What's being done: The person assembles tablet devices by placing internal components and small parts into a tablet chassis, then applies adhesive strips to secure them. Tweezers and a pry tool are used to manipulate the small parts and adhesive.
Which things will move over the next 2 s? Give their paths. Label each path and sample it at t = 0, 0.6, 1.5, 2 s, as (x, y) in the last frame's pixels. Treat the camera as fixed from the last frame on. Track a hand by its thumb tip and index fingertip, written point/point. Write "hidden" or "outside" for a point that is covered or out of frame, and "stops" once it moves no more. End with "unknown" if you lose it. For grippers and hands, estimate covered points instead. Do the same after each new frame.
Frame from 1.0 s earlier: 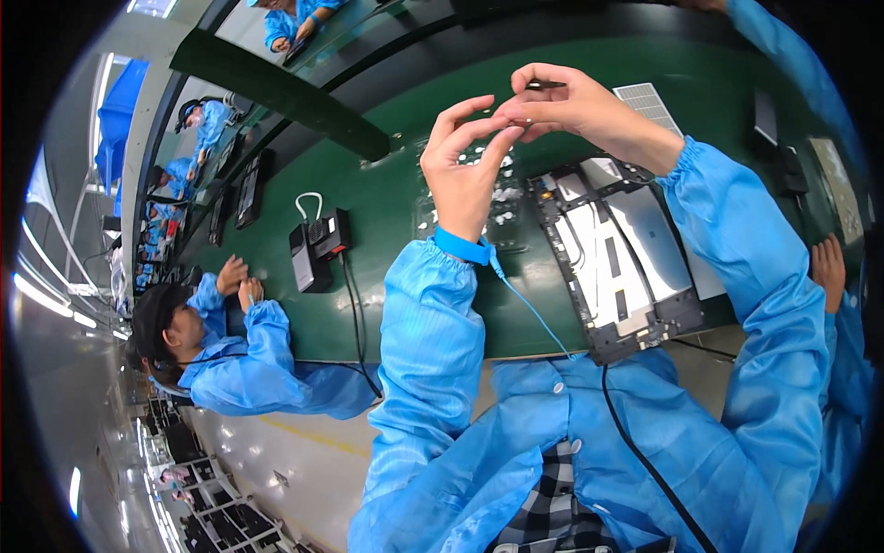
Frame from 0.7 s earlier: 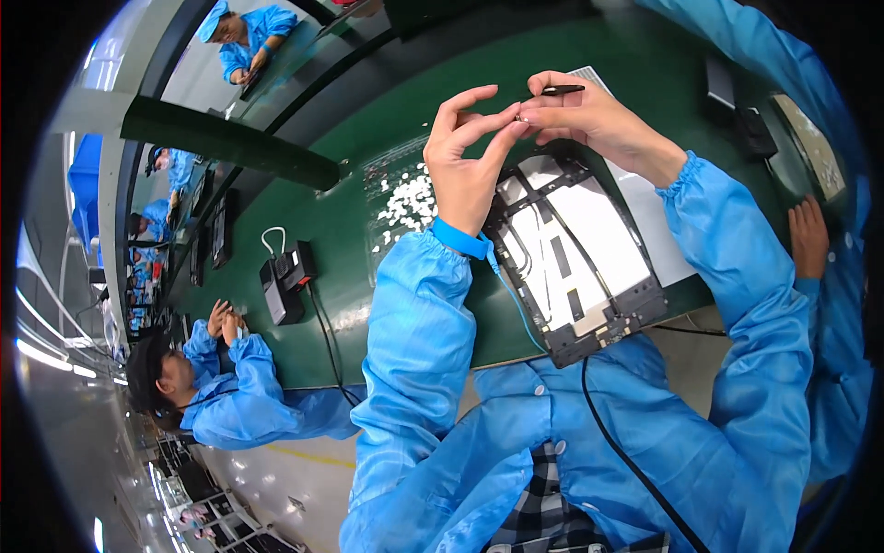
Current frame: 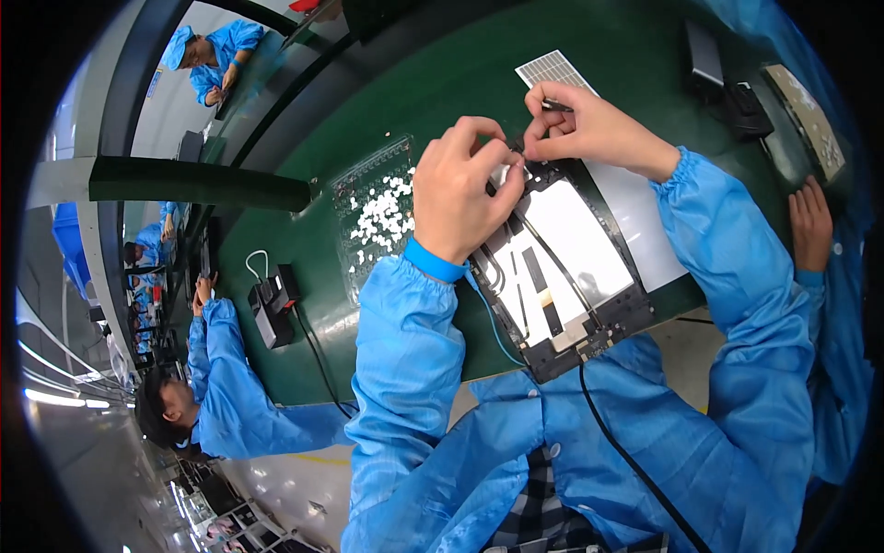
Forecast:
black tweezers: (555, 106) (561, 124) (545, 123) (529, 128)
left hand: (513, 166)/(507, 162) (536, 173)/(523, 170) (538, 182)/(529, 175) (528, 183)/(523, 174)
right hand: (529, 148)/(534, 117) (544, 156)/(544, 129) (545, 171)/(533, 135) (540, 177)/(526, 137)

